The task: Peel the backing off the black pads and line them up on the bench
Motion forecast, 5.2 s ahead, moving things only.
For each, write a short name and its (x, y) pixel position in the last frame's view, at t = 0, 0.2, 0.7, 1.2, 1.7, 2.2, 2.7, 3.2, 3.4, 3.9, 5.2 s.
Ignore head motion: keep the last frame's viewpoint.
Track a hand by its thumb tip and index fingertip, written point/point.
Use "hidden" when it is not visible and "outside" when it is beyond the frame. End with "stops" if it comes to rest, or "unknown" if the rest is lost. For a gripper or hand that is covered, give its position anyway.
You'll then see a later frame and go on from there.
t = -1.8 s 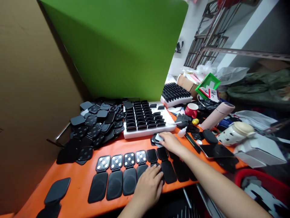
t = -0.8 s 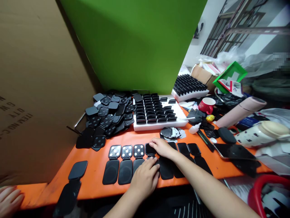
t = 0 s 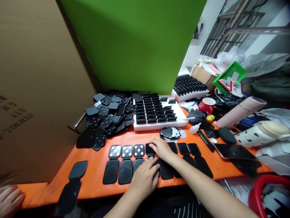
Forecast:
black square pad: hidden hidden hidden (164, 133) (169, 132) (158, 157) (161, 147) (162, 141) (148, 149) (139, 151) (138, 151)
left hand: (156, 172)/(161, 166) (156, 172)/(160, 166) (156, 172)/(161, 165) (155, 174)/(160, 166) (154, 167)/(158, 160) (157, 154)/(154, 152) (157, 149)/(156, 145) (144, 151)/(146, 145) (145, 173)/(150, 168) (143, 170)/(148, 166) (144, 170)/(148, 167)
right hand: (151, 144)/(150, 145) (151, 145)/(149, 144) (155, 159)/(149, 154) (166, 136)/(165, 131) (173, 133)/(170, 132) (164, 154)/(162, 155) (164, 143)/(164, 145) (167, 141)/(166, 142) (152, 146)/(152, 148) (143, 146)/(143, 149) (142, 147)/(142, 149)

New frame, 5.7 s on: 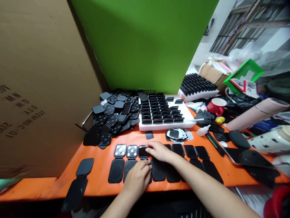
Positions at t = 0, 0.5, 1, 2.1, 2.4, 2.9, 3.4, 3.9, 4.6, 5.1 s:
black hinged charger: (144, 162) (144, 162) (144, 162) (144, 162) (144, 162) (144, 162) (144, 162) (144, 163) (150, 172) (145, 164)
left hand: (149, 171)/(154, 168) (149, 171)/(153, 168) (149, 171)/(153, 168) (150, 171)/(153, 168) (149, 171)/(153, 168) (149, 171)/(153, 168) (149, 171)/(153, 169) (148, 172)/(152, 166) (146, 156)/(145, 158) (147, 174)/(150, 162)
right hand: (147, 150)/(148, 152) (148, 149)/(148, 149) (146, 148)/(147, 148) (145, 149)/(147, 148) (144, 151)/(147, 149) (145, 152)/(147, 147) (148, 158)/(142, 155) (144, 147)/(145, 146) (148, 153)/(148, 159) (147, 145)/(146, 146)

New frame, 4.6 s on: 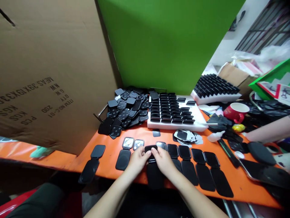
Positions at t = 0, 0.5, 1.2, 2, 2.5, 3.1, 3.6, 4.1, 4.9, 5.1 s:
black square pad: (156, 133) (156, 133) (156, 134) (154, 135) (138, 146) (138, 146) (137, 146) (137, 145) stops
black hinged charger: (154, 167) (149, 159) stops
left hand: (151, 152)/(150, 153) (151, 168)/(154, 158) (144, 165)/(146, 165) (138, 164)/(143, 160) (138, 163)/(143, 159) (139, 163)/(143, 159) (139, 163)/(142, 159) (138, 164)/(142, 161) (127, 150)/(120, 140) (124, 150)/(123, 145)
right hand: (153, 149)/(152, 155) (153, 141)/(152, 143) (157, 138)/(158, 132) (156, 134)/(156, 134) (141, 140)/(141, 144) (140, 141)/(140, 142) (143, 152)/(137, 149) (140, 156)/(137, 151) (185, 135)/(186, 132) (190, 133)/(192, 137)

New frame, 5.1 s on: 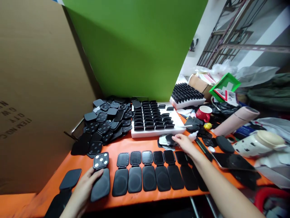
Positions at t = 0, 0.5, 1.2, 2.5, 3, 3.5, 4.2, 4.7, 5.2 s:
black square pad: (171, 139) (156, 161) (156, 166) (130, 153) (147, 145) (148, 140) stops
black square pad: hidden hidden hidden hidden hidden (144, 163) (145, 169) stops
black hinged charger: (101, 177) (141, 171) (142, 173) (119, 169) (124, 179) (132, 177) (147, 188) stops
left hand: (106, 171)/(105, 164) (147, 162)/(146, 158) (150, 167)/(145, 158) (125, 157)/(121, 154) (130, 166)/(126, 160) (139, 165)/(134, 160) (150, 183)/(148, 172) (150, 184)/(149, 170) (150, 184)/(149, 168)
right hand: (172, 138)/(174, 142) (159, 156)/(162, 162) (156, 157)/(158, 162) (146, 176)/(143, 166) (148, 144)/(148, 147) (150, 162)/(150, 166) (150, 168)/(154, 175) (151, 169)/(155, 175) (151, 169)/(156, 173)

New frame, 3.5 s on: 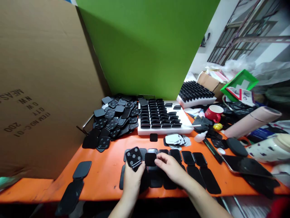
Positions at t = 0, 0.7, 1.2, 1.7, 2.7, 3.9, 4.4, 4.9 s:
black square pad: (150, 159) (152, 165) (153, 166) (154, 166) (150, 165) (149, 167) (149, 162) (131, 154)
black hinged charger: (138, 172) (154, 184) (155, 184) (155, 185) (154, 185) (154, 187) (152, 181) (133, 171)
left hand: (146, 161)/(140, 156) (156, 179)/(155, 168) (156, 180)/(155, 166) (157, 180)/(156, 165) (152, 167)/(151, 162) (156, 170)/(154, 164) (148, 160)/(151, 157) (130, 153)/(131, 150)
right hand: (156, 159)/(156, 163) (157, 165)/(160, 172) (157, 165)/(161, 172) (157, 166)/(162, 170) (157, 163)/(155, 169) (155, 165)/(153, 161) (153, 158)/(151, 162) (160, 155)/(155, 157)

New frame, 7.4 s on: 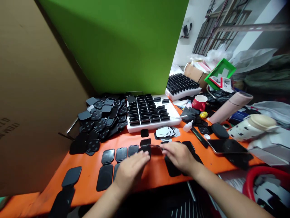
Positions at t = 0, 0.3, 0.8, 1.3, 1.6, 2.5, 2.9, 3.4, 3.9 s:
black square pad: (145, 143) (148, 152) (149, 150) (145, 149) stops
black hinged charger: (145, 152) (148, 165) stops
black hinged charger: (159, 147) (159, 164) stops
thin silver metal tool: (182, 116) (182, 116) (182, 116) (182, 116) (182, 116) (181, 116) (175, 113) (209, 126) (187, 201)
left hand: (142, 164)/(149, 157) (146, 189)/(153, 182) (152, 162)/(150, 149) (145, 151)/(142, 140) (143, 154)/(143, 142) (146, 167)/(150, 158) (146, 168)/(150, 159) (147, 167)/(150, 159) (149, 167)/(150, 159)
right hand: (165, 153)/(161, 150) (163, 182)/(156, 175) (161, 166)/(156, 160) (161, 165)/(155, 157) (162, 165)/(156, 157) (183, 117)/(184, 116) (170, 113)/(173, 115) (211, 120)/(202, 124) (184, 191)/(178, 195)

